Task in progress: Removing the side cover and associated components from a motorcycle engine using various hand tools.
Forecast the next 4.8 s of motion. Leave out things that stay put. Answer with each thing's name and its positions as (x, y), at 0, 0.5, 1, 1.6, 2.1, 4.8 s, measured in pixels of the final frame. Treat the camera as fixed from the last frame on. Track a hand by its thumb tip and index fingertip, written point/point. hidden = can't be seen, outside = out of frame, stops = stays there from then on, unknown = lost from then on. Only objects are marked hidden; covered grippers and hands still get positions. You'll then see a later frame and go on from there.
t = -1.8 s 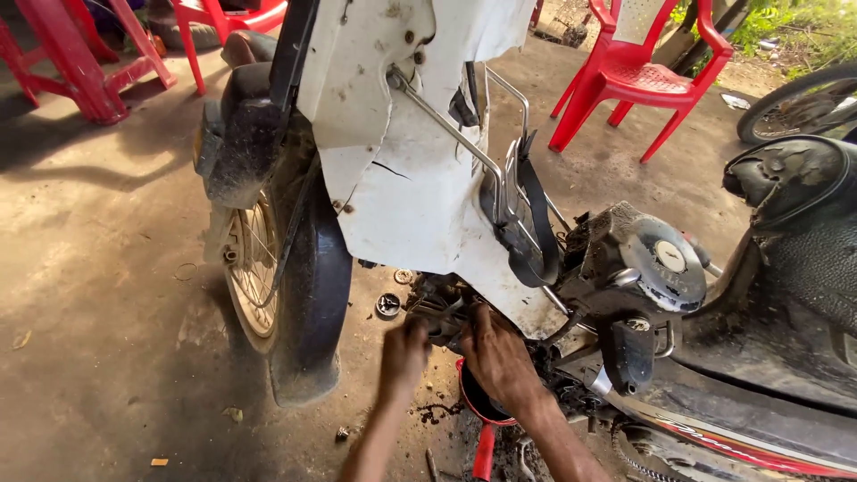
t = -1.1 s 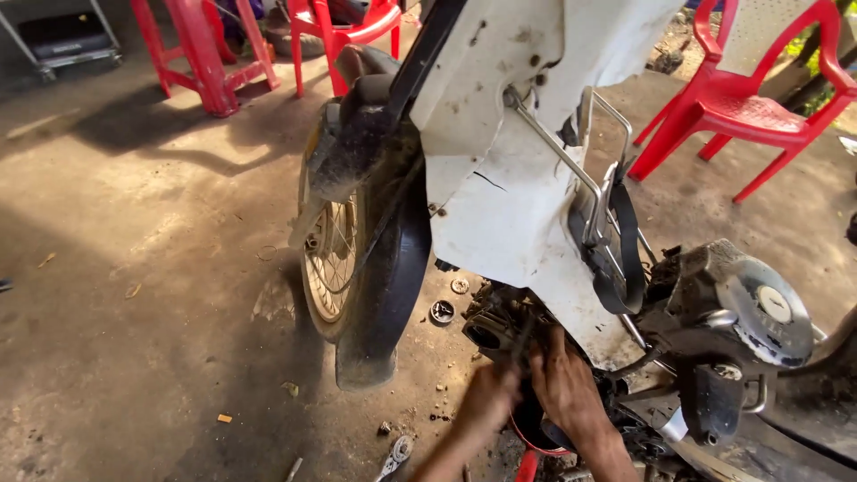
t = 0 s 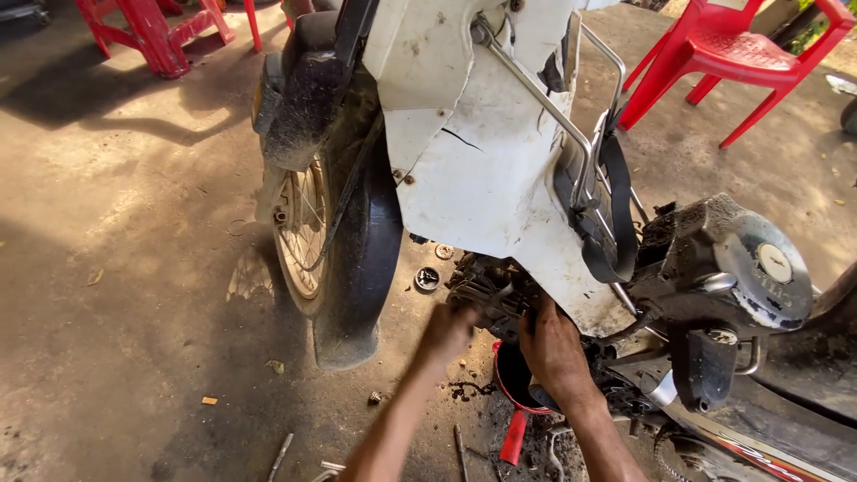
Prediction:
small silver combination wrench: (493, 299) (491, 295) (491, 298) (498, 298) (410, 468) hidden
left hand: (483, 300)/(473, 333) (469, 302)/(480, 306) (473, 312)/(478, 326) (492, 314)/(496, 310) (398, 476)/(398, 473) (504, 299)/(503, 297)
right hand: (523, 319)/(530, 301) (517, 320)/(520, 299) (521, 319)/(523, 303) (523, 313)/(529, 299) (491, 471)/(480, 438) unknown

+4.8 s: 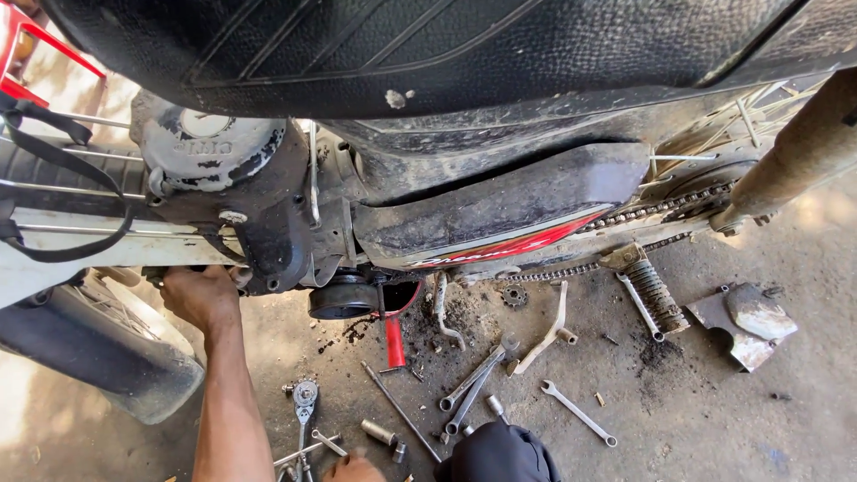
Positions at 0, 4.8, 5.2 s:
left hand: (216, 276)/(214, 275) (215, 253)/(207, 252) (218, 258)/(205, 257)

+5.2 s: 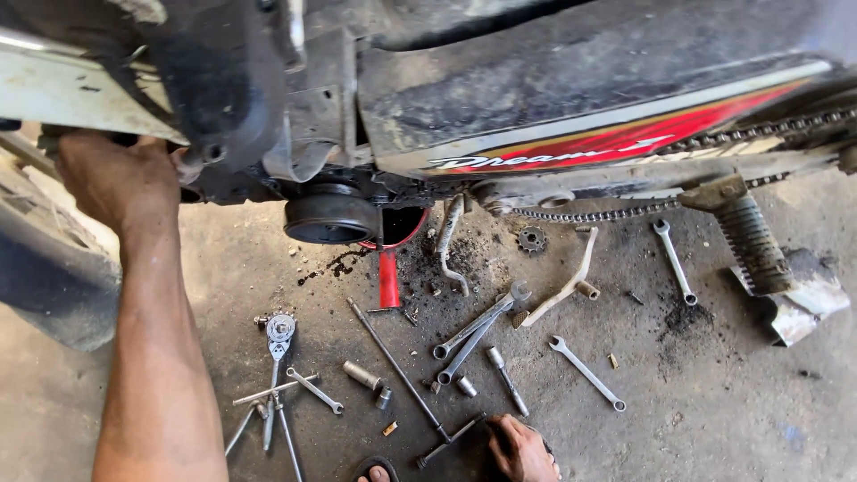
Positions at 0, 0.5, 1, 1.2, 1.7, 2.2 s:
left hand: (159, 144)/(139, 139) (130, 166)/(132, 164) (134, 141)/(120, 156) (143, 153)/(137, 167) (102, 139)/(57, 162) (130, 157)/(120, 149)

